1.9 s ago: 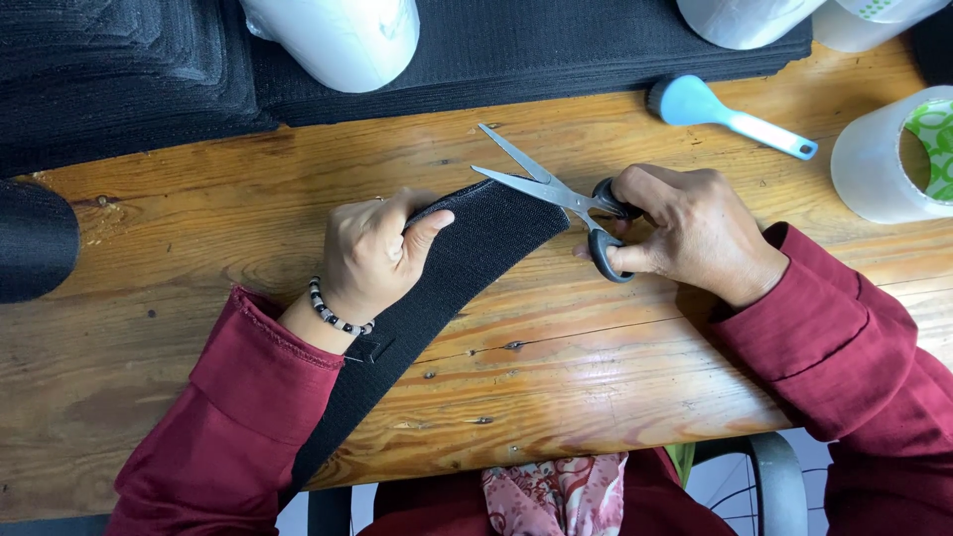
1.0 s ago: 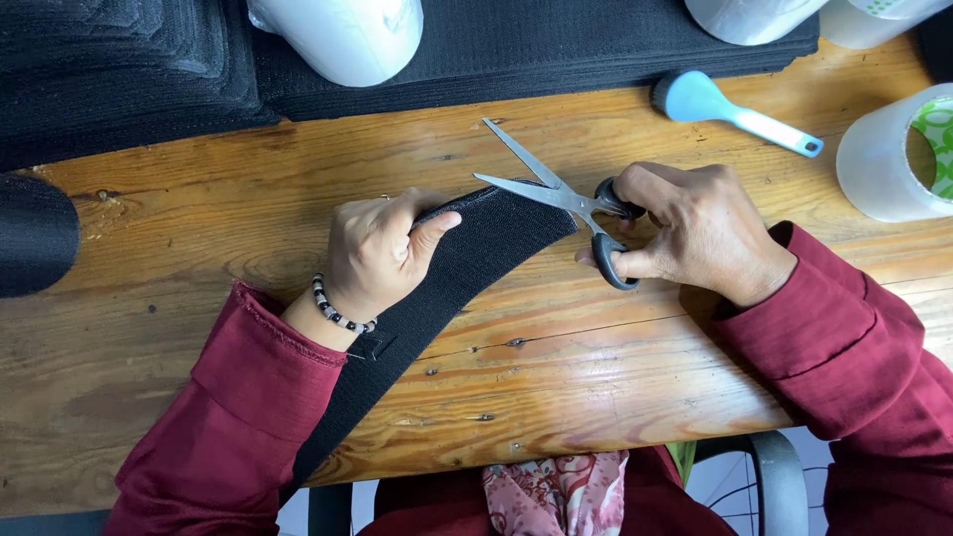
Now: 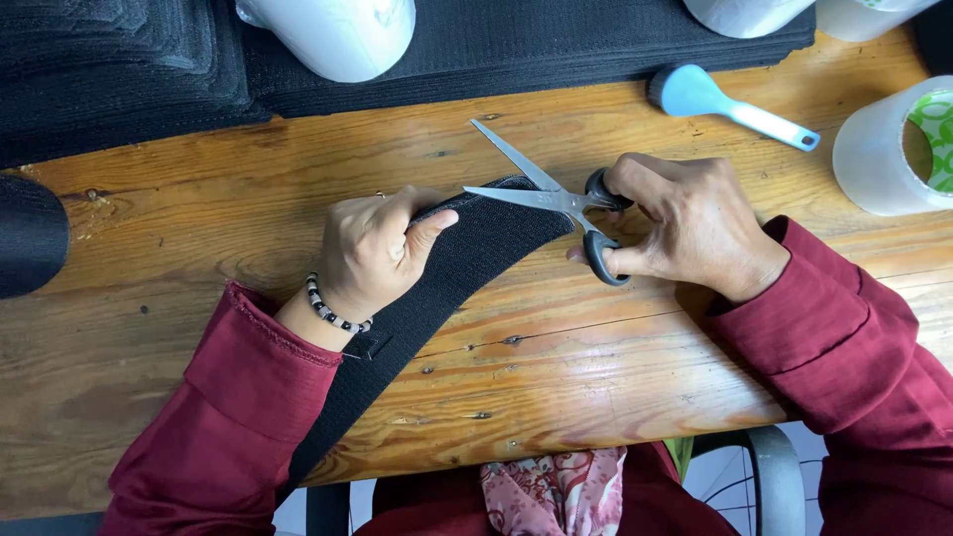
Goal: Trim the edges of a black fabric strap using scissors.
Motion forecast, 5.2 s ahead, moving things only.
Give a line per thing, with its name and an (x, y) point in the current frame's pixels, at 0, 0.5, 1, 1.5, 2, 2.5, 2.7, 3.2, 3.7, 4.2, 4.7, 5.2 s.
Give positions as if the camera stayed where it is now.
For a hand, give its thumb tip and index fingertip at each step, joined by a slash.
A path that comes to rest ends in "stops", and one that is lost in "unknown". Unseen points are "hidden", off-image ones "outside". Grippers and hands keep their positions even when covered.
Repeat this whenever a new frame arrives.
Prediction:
scissors with black handles: (570, 203) (573, 198) (574, 200) (576, 202) (577, 202) (578, 202) (576, 202) (578, 199) (581, 209) (593, 178) (620, 143) (595, 128)
left hand: (452, 210)/(437, 212) (450, 218)/(434, 214) (451, 216)/(430, 216) (452, 221)/(436, 219) (452, 226)/(443, 208) (454, 229)/(447, 208) (454, 229)/(447, 208) (459, 235)/(454, 213) (445, 216)/(440, 201) (447, 214)/(437, 202) (450, 204)/(433, 197) (449, 184)/(434, 190)
right hand: (583, 242)/(617, 205) (584, 236)/(620, 204) (587, 229)/(625, 206) (585, 243)/(623, 208) (584, 248)/(625, 201) (582, 240)/(627, 195) (586, 235)/(626, 195) (583, 241)/(620, 191) (588, 265)/(622, 194) (607, 243)/(632, 182) (609, 211)/(616, 182) (551, 189)/(558, 168)

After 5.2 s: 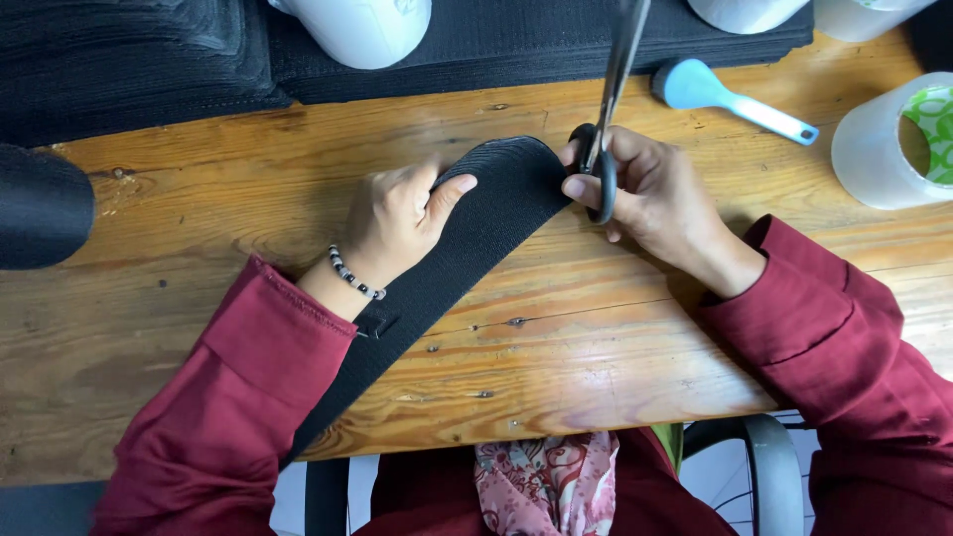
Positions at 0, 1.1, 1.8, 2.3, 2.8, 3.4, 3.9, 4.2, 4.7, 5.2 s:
black fabric strap: (429, 283) (423, 260) (436, 283) (441, 296) (446, 300) (445, 300) (444, 299) (439, 297) (440, 294) (436, 272)
scissors with black handles: (602, 127) (611, 96) (605, 134) (617, 132) (629, 123) (622, 125) (619, 138) (622, 136) (619, 134) (643, 126)
left hand: (461, 179)/(446, 185) (482, 136)/(457, 155) (475, 158)/(472, 182) (490, 173)/(460, 203) (510, 186)/(480, 207) (502, 181)/(489, 198) (501, 177)/(491, 184) (491, 176)/(478, 172) (497, 191)/(525, 177) (476, 171)/(499, 146)
right hand: (558, 185)/(565, 165) (561, 161)/(578, 157) (564, 199)/(577, 193) (579, 200)/(586, 195) (582, 197)/(587, 182) (576, 197)/(582, 185) (580, 207)/(591, 198) (579, 201)/(590, 191) (581, 207)/(589, 194) (618, 189)/(621, 193)

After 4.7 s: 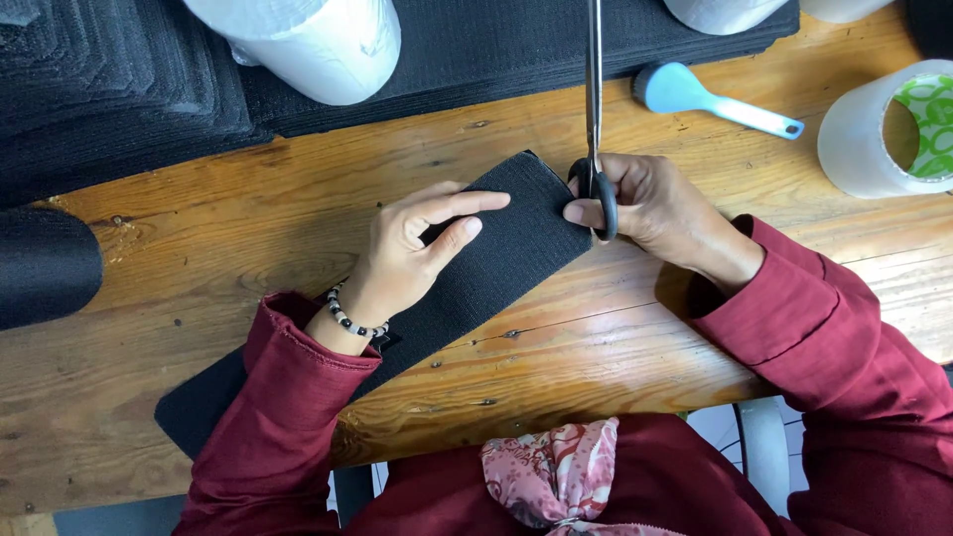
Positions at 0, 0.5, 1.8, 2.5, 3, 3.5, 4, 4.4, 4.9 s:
black fabric strap: (433, 313) (426, 299) (412, 300) (408, 301) (407, 300) (402, 303) (406, 305) stops
scissors with black handles: (594, 144) (615, 140) (590, 209) (591, 209) (588, 209) (583, 205) stops
left hand: (477, 218)/(503, 202) (456, 201)/(476, 176) (441, 192)/(460, 170) (438, 192)/(457, 165) (435, 191)/(454, 162) (434, 190)/(451, 164) (437, 196)/(457, 172) stops
right hand: (561, 216)/(569, 203) (593, 203)/(598, 204) (599, 252)/(597, 252) (589, 260)/(614, 255) (581, 255)/(607, 251) (579, 253)/(605, 251) (586, 252)/(612, 242) (582, 248)/(617, 227) (584, 249)/(620, 222)

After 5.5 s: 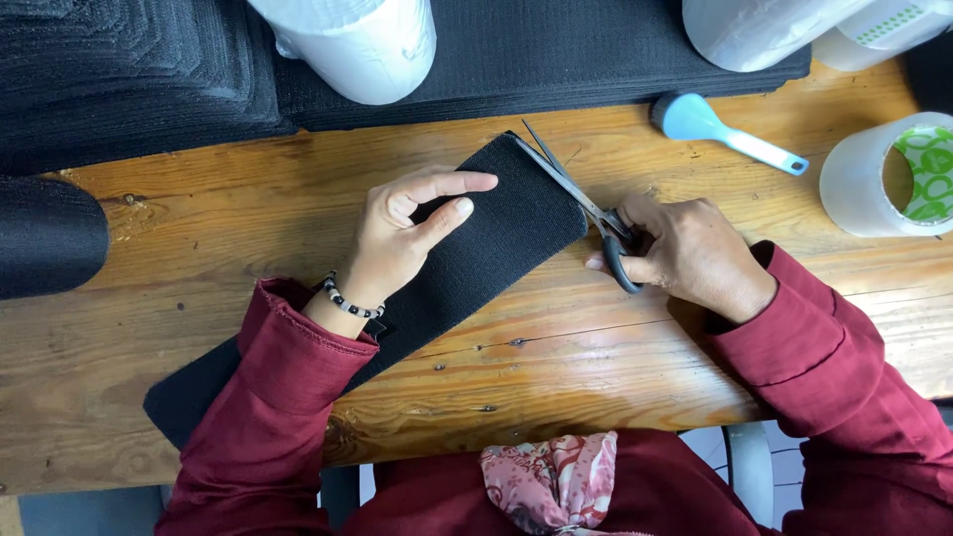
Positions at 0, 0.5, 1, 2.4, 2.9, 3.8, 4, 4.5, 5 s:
left hand: (472, 202)/(491, 183) (476, 206)/(497, 190) (475, 206)/(496, 188) (482, 209)/(504, 193) (481, 210)/(502, 194) (485, 217)/(508, 201) stops
right hand: (594, 259)/(628, 240) (594, 255)/(629, 238) (591, 254)/(626, 237) (593, 243)/(624, 232) (602, 239)/(632, 230) stops

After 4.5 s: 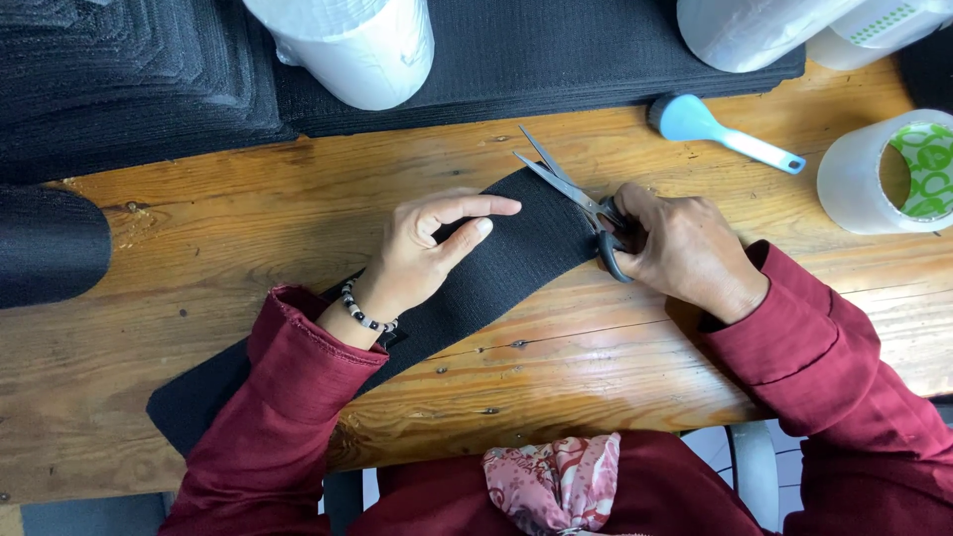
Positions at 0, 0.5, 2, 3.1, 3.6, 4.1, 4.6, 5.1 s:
scissors with black handles: (591, 207) (591, 208) (593, 212) (595, 219) (622, 177) (619, 199) (609, 187) (615, 182)
left hand: (484, 222)/(510, 207) (488, 223)/(511, 209) (488, 226)/(514, 214) (492, 228)/(520, 216) (491, 226)/(514, 214) (492, 226)/(515, 210) (503, 229)/(529, 216) (505, 214)/(497, 169)
right hand: (600, 243)/(628, 223) (601, 245)/(626, 223) (602, 239)/(626, 225) (598, 249)/(619, 232) (603, 226)/(618, 212) (586, 241)/(598, 231) (582, 224)/(593, 220) (579, 218)/(591, 210)

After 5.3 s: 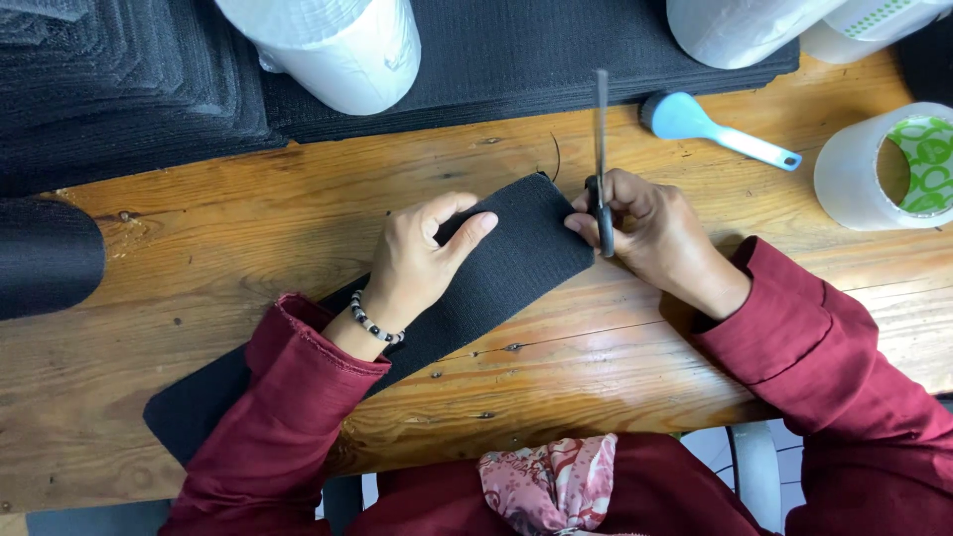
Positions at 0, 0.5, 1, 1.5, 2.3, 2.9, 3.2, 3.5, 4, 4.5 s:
right hand: (570, 217)/(583, 212) (608, 239)/(628, 207) (607, 245)/(632, 211) (618, 235)/(638, 213) (606, 243)/(658, 216) (621, 235)/(645, 205) (630, 236)/(647, 186) (620, 241)/(642, 180) (607, 244)/(633, 188) (607, 237)/(630, 183)

